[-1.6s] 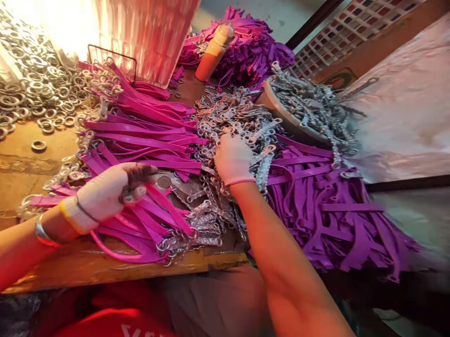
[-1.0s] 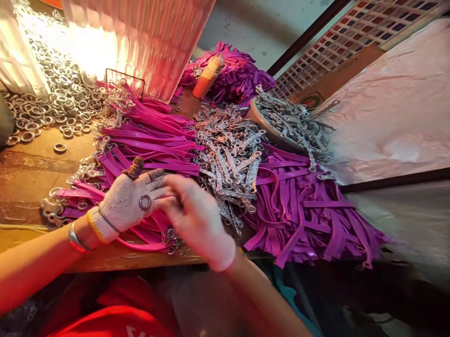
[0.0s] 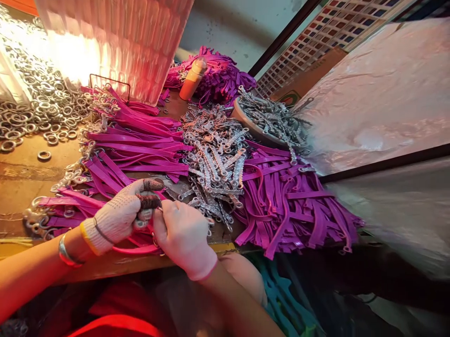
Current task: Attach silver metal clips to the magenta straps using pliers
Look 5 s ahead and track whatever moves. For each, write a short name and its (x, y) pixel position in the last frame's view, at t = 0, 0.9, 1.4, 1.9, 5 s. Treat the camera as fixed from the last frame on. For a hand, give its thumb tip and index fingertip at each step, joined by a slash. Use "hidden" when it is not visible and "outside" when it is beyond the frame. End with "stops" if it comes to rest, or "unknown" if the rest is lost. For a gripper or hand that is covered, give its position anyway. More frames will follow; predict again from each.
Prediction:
single metal ring: (141, 222) (174, 187) hidden hidden hidden
magenta strap: hidden (122, 166) (116, 175) (119, 178) hidden
silver metal clip: (160, 209) (182, 191) (170, 194) (159, 197) (173, 199)
left hand: (158, 199)/(160, 187) (173, 180)/(171, 187) unknown
right hand: (159, 210)/(162, 214) (185, 194)/(176, 184) (166, 202)/(161, 194) (166, 200)/(160, 194) (174, 211)/(173, 199)

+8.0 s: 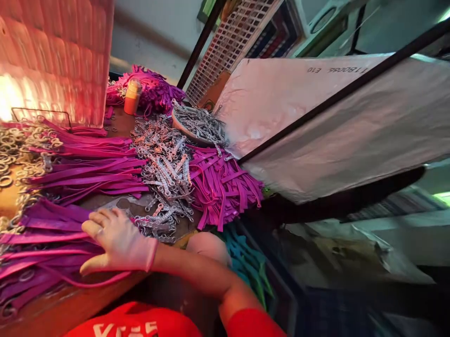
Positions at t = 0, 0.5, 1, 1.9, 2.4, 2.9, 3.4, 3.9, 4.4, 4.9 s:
bunch of metal rings: hidden hidden (85, 209) (117, 216) (113, 221) (118, 229) (128, 224) (117, 231) (113, 235) (107, 240)
single metal ring: hidden hidden hidden (129, 208) (76, 207) outside stops
silver metal clip: hidden hidden (158, 167) hidden hidden (132, 211) (140, 206) (138, 214) (145, 201) (129, 219)
right hand: (79, 268)/(88, 229) (156, 164)/(158, 162) (158, 170)/(158, 167) (123, 209)/(121, 197) (86, 133)/(71, 119) (134, 213)/(122, 206) (141, 210)/(135, 201) (135, 214)/(140, 223) (146, 207)/(142, 201) (134, 222)/(127, 215)

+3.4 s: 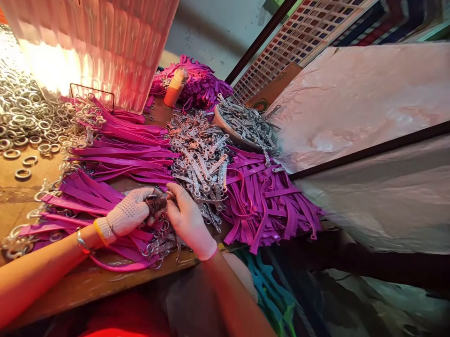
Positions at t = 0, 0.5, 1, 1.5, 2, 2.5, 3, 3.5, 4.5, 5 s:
bunch of metal rings: (155, 212) (142, 216) (137, 218) (132, 222) (132, 223) (132, 224) (132, 225) (133, 230) (136, 228) (133, 213)
silver metal clip: (169, 196) (164, 203) (175, 192) (155, 206) (158, 209) (156, 221) (176, 218) (176, 218) hidden hidden
silver metal clip: hidden hidden hidden hidden hidden hidden hidden (196, 162) (153, 203) (159, 192)
left hand: (164, 203)/(161, 209) (160, 193)/(159, 200) unknown
right hand: (170, 200)/(164, 189) (162, 203)/(165, 214) (176, 198)/(171, 192) (161, 211)/(154, 202) (160, 219)/(157, 205) (153, 227)/(159, 224) (191, 160)/(193, 161) (195, 163)/(196, 160) (157, 206)/(149, 195) (161, 196)/(162, 207)

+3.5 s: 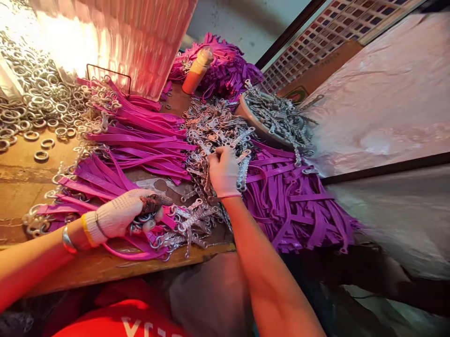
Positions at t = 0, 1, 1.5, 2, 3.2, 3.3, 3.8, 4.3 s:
bunch of metal rings: (143, 220) (146, 218) (144, 203) hidden hidden hidden hidden (124, 206)
magenta strap: hidden hidden hidden (144, 156) (121, 177) (120, 175) (124, 177) (125, 173)
silver metal clip: (213, 154) (165, 195) (172, 183) (214, 170) (163, 198) (164, 197) hidden hidden
left hand: (162, 205)/(170, 205) (163, 203)/(159, 209) (162, 186)/(162, 188) (183, 175)/(185, 175) (162, 209)/(156, 214) (159, 205)/(154, 213) (152, 215)/(149, 222) (139, 192)/(149, 184)
right hand: (212, 155)/(213, 152) (169, 198)/(161, 186) (174, 188)/(174, 200) (217, 172)/(206, 173) (166, 200)/(164, 193) (164, 204)/(160, 191) (161, 221)/(162, 217) (203, 187)/(196, 183)

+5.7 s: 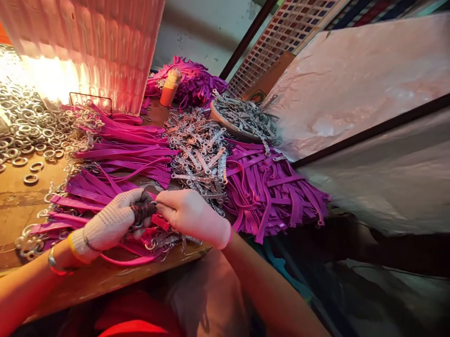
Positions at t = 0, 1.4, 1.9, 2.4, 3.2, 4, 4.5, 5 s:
bunch of metal rings: (139, 226) hidden (139, 210) hidden hidden (138, 199) (140, 207) (142, 206)
silver metal clip: (156, 204) (173, 199) (158, 187) (158, 193) hidden hidden hidden hidden
silver metal clip: hidden hidden hidden hidden hidden (176, 173) (152, 187) (159, 185)
right hand: (155, 206)/(159, 212) (173, 205)/(168, 189) (165, 198)/(160, 195) (162, 196)/(159, 191) (165, 206)/(179, 208) (180, 176)/(172, 174) (147, 193)/(145, 183) (158, 192)/(155, 179)

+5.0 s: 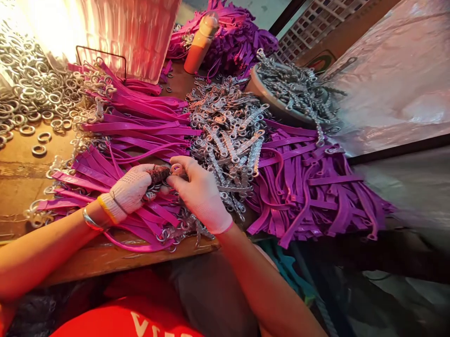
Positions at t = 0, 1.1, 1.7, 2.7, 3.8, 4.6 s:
bunch of metal rings: (152, 191) (145, 191) (153, 194) hidden hidden (139, 191)
silver metal clip: (173, 169) (175, 174) (173, 170) (210, 169) (165, 187) hidden
left hand: (170, 175)/(172, 178) (162, 166)/(166, 175) (170, 178)/(165, 188) unknown
right hand: (171, 178)/(169, 162) (181, 170)/(178, 158) (173, 175)/(167, 168) (213, 176)/(207, 168) (166, 196)/(168, 188) (213, 151)/(208, 150)

